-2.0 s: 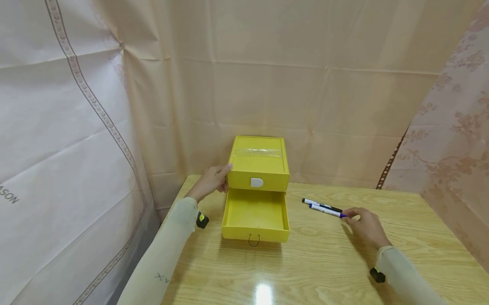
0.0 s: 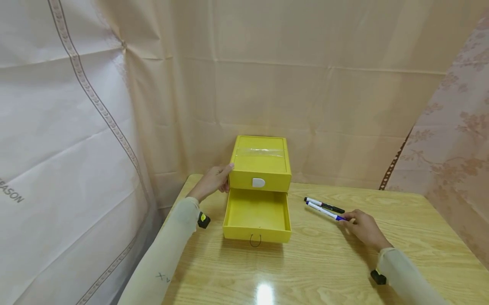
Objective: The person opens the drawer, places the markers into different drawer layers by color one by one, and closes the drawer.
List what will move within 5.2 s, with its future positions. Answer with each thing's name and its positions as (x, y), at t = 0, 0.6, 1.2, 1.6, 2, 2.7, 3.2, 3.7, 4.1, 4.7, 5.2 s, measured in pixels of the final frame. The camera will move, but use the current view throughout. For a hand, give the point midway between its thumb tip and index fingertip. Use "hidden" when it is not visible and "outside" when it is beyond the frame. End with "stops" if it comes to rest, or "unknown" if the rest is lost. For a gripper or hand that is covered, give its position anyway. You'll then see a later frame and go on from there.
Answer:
blue-capped white marker: (325, 212) (325, 210) (322, 210) (319, 209) (317, 209) (313, 208) (307, 210) (300, 212) (294, 212) (283, 212) (274, 214)
right hand: (340, 221) (339, 219) (337, 219) (335, 219) (333, 218) (329, 218) (324, 219) (316, 220) (310, 219) (300, 218) (291, 219)

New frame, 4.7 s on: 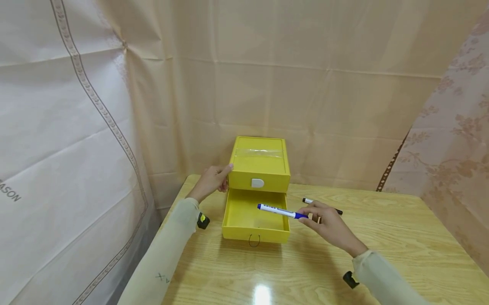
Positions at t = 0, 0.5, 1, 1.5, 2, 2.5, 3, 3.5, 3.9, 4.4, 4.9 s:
blue-capped white marker: (282, 212) (273, 214) (267, 219) (268, 224) (260, 227) hidden hidden hidden hidden hidden hidden
right hand: (299, 218) (289, 219) (285, 222) (283, 223) (284, 224) (293, 225) (292, 239) (275, 256) (261, 254) (254, 243) (254, 245)

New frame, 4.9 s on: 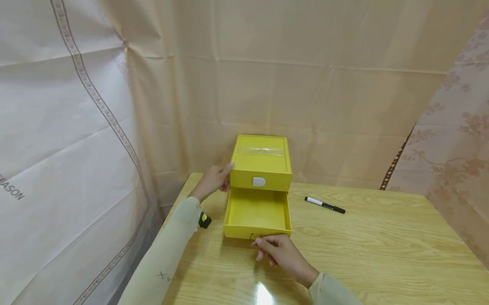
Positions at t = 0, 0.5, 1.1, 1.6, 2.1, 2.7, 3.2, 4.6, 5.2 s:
yellow drawer with wire loop handle: (258, 217) (257, 217) (258, 215) (258, 212) (259, 209) (259, 204) (259, 200) stops
right hand: (256, 244) (255, 245) (255, 241) (255, 236) (257, 229) (258, 217) (259, 209) (260, 207) (262, 215)

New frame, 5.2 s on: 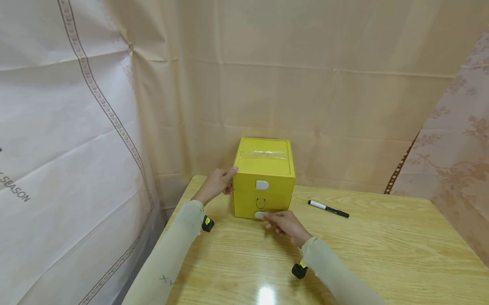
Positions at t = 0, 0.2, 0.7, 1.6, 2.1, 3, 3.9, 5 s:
yellow drawer with white handle: (261, 213) (261, 213) (261, 212) (261, 213) (259, 217) (260, 226) (258, 231) (259, 232)
right hand: (265, 217) (266, 218) (265, 217) (262, 217) (262, 223) (261, 240) (260, 250) (269, 261)

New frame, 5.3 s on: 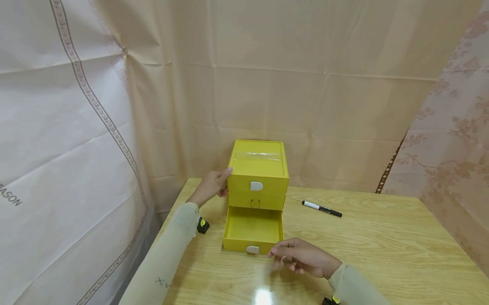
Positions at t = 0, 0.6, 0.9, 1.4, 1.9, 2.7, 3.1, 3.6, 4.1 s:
right hand: (272, 254) (291, 232) (298, 225) (313, 216) (327, 210) (333, 212) stops

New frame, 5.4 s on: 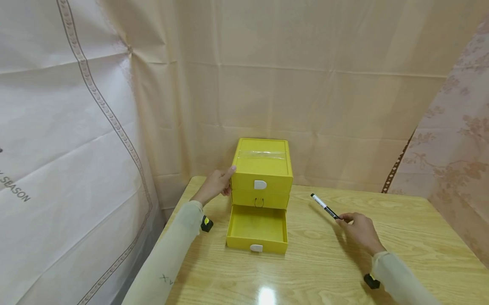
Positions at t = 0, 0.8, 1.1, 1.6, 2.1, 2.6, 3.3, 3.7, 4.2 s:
black and white marker: (327, 208) (325, 215) (323, 217) (318, 222) (314, 226) (308, 226) (296, 223) (290, 221) (278, 221)
right hand: (337, 219) (337, 227) (336, 229) (332, 233) (328, 237) (322, 236) (311, 233) (305, 232) (293, 231)

